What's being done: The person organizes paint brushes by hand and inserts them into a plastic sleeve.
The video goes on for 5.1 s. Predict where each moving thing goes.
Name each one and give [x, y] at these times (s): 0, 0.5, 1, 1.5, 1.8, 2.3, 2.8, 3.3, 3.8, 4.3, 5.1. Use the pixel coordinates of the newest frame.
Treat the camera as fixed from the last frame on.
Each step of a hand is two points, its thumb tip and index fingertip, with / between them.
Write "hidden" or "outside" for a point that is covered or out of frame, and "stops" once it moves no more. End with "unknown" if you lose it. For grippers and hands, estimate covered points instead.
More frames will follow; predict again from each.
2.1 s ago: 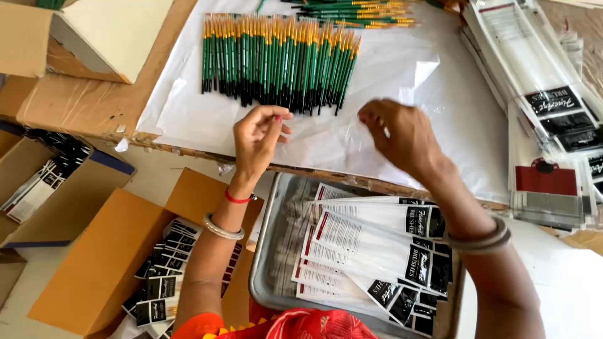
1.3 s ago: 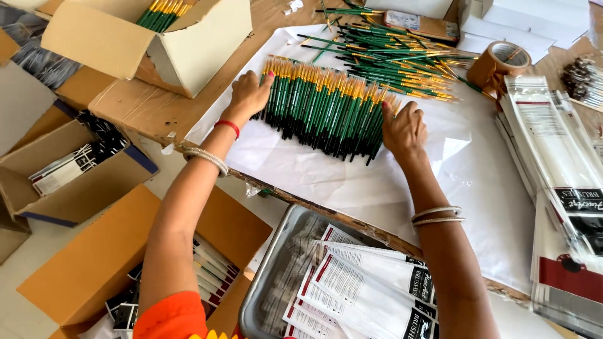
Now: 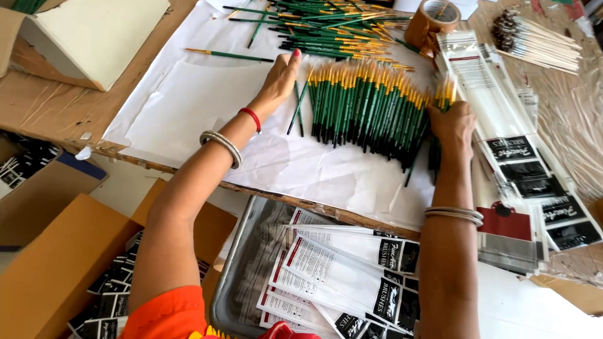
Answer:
bundle of green paint brushes: [441, 118] [409, 128] [373, 127] [368, 125] [357, 121] [359, 119] [358, 120] [358, 120] [360, 123] [366, 124] [374, 129]
small bunch of white-tipped green brushes: hidden hidden hidden hidden hidden hidden hidden hidden hidden [333, 110] [269, 40]
single green paint brush: [229, 55] [249, 57] hidden hidden hidden hidden hidden hidden hidden hidden hidden
single green paint brush: [299, 104] [299, 104] [299, 104] [273, 103] [298, 117] hidden hidden hidden hidden hidden hidden
left hand: [299, 52]/[290, 64] [274, 62]/[275, 57] [300, 8]/outside [286, 74]/[273, 70] [314, 65]/[299, 75] [360, 116]/[362, 106] [357, 117]/[355, 109] [354, 113]/[354, 111] [351, 116]/[352, 118] [350, 103]/[347, 116] [287, 25]/[288, 51]
right hand: [429, 109]/[446, 115] [389, 120]/[392, 113] [333, 160]/[327, 156] [331, 156]/[325, 142] [325, 158]/[318, 142] [327, 156]/[323, 138] [326, 157]/[323, 140] [325, 158]/[324, 140] [324, 159]/[326, 136] [324, 159]/[320, 145] [336, 144]/[329, 144]

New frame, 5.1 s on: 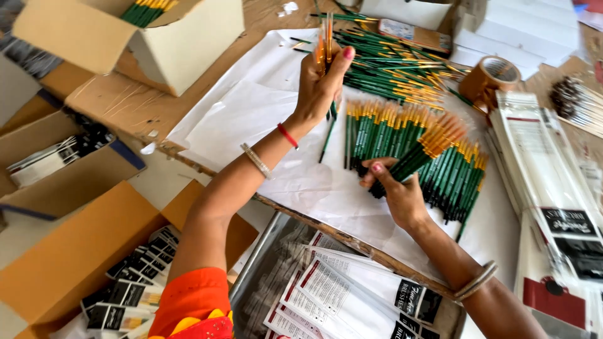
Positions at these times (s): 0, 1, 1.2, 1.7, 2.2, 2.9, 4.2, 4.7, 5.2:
bundle of green paint brushes: [415, 158] [394, 157] [392, 156] [394, 158] [391, 155] [368, 175] [395, 152] stops
small bunch of white-tipped green brushes: [327, 64] [249, 79] stops
left hand: [345, 52]/[341, 75] [371, 98]/[402, 115] [403, 154]/[400, 150] [407, 150]/[399, 148] [398, 144]/[389, 149] [332, 87]/[331, 93] [408, 143]/[411, 136] [408, 147]/[408, 141] [402, 130]/[403, 124]
right hand: [374, 168]/[367, 167] [363, 183]/[356, 177] [362, 183]/[357, 172] [363, 184]/[357, 174] [362, 184]/[356, 171] [355, 197]/[348, 194] [363, 177]/[356, 171] [361, 179]/[355, 171] [358, 171]/[348, 169]

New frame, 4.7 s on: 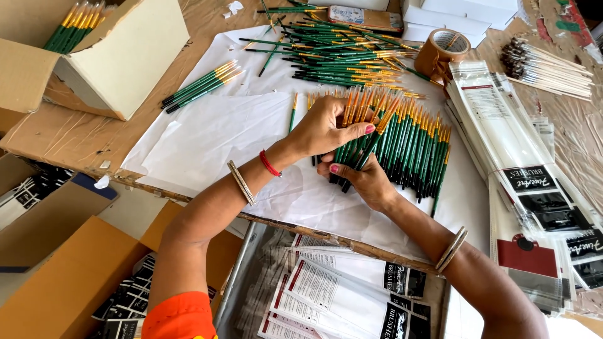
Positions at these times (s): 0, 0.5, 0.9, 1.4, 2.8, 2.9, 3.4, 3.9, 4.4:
bundle of green paint brushes: [360, 137] [361, 138] [358, 126] [358, 119] [337, 114] [341, 116] [337, 119] stops
small bunch of orange-tipped green brushes: hidden [334, 125] [291, 145] [155, 117] [147, 114] stops
left hand: [372, 129]/[372, 123] [361, 113]/[364, 107] [307, 158]/[297, 162] [197, 117]/[167, 90] [338, 101]/[350, 91] [345, 114]/[354, 92] [353, 132]/[356, 126] [349, 121]/[360, 107] [344, 115]/[353, 110]
right hand: [332, 168]/[325, 160] [329, 160]/[319, 159] [344, 138]/[336, 150] [353, 126]/[344, 136] [325, 157]/[315, 145] [326, 157]/[317, 152] [325, 161]/[318, 156] [322, 164]/[314, 155] [319, 165]/[313, 156]

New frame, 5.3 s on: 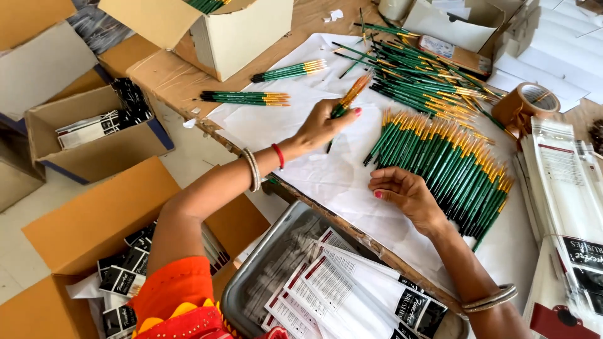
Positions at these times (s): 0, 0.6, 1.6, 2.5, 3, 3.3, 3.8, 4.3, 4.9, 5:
bundle of green paint brushes: [344, 106] [325, 95] [340, 105] stops
thick bundle of green paint brushes: hidden hidden hidden [399, 108] [416, 158] [414, 159] [416, 161] [418, 162] stops
left hand: [358, 112]/[340, 123] [335, 103]/[325, 93] [404, 139]/[388, 138] [394, 121]/[389, 113] [438, 179]/[423, 175] [432, 152]/[447, 148] [427, 158]/[432, 149] [429, 164]/[437, 152] [430, 154]/[429, 140] [432, 159]/[432, 142]
right hand: [378, 194]/[374, 175] [373, 195]/[369, 186] [406, 169]/[398, 173] [383, 182]/[376, 186] [384, 185]/[392, 165] [383, 188]/[376, 180] [383, 187]/[378, 173] [378, 191]/[378, 181] stops

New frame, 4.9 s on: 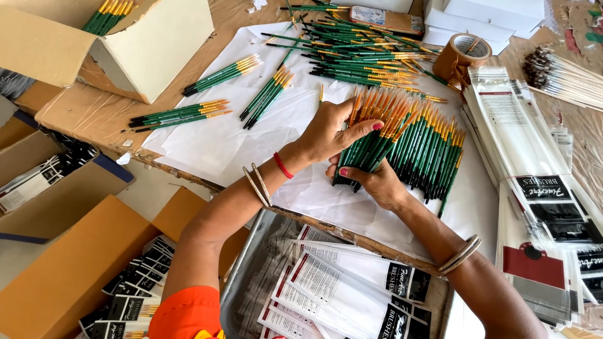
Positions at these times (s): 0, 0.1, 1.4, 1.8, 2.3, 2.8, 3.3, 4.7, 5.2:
thick bundle of green paint brushes: [371, 137] [372, 136] [325, 192] [338, 162] [369, 106] [265, 180] [363, 135] [390, 129] [391, 129]
left hand: [377, 125]/[374, 109] [380, 130]/[377, 111] [310, 37]/[312, 36] [361, 31]/[372, 27] [392, 174]/[411, 160] [374, 222]/[408, 197] [350, 78]/[374, 70] [388, 157]/[391, 148] [388, 157]/[392, 150]
right hand: [340, 172]/[334, 159] [341, 171]/[335, 160] [338, 188]/[323, 175] [325, 188]/[318, 184] [344, 161]/[339, 152] [291, 199]/[283, 190] [342, 168]/[336, 163] [348, 161]/[344, 157] [348, 161]/[344, 160]

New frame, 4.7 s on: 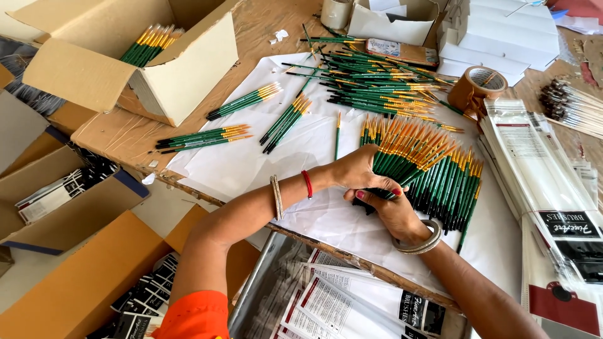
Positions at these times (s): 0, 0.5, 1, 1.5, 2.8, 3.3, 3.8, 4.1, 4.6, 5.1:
thick bundle of green paint brushes: [400, 165] [402, 166] [402, 165] [401, 165] [392, 167] [392, 166] [390, 169] [392, 171] [392, 168] [328, 228]
pair of green paint brushes: hidden hidden hidden hidden hidden hidden [384, 137] [311, 94] [371, 145] [306, 93]
left hand: [399, 193]/[401, 184] [399, 194]/[402, 186] [398, 192]/[400, 185] [398, 194]/[402, 180] [390, 165]/[399, 152] [390, 153]/[395, 146] [379, 154]/[374, 149] [312, 68]/[322, 63] [381, 162]/[375, 156] [315, 75]/[315, 83]
right hand: [357, 194]/[354, 190] [358, 195]/[354, 193] [358, 195]/[354, 192] [358, 195]/[353, 194] [357, 198]/[353, 185] [357, 197]/[350, 185] [356, 201]/[349, 188] [352, 204]/[348, 194] [353, 201]/[354, 186] [348, 230]/[335, 214]

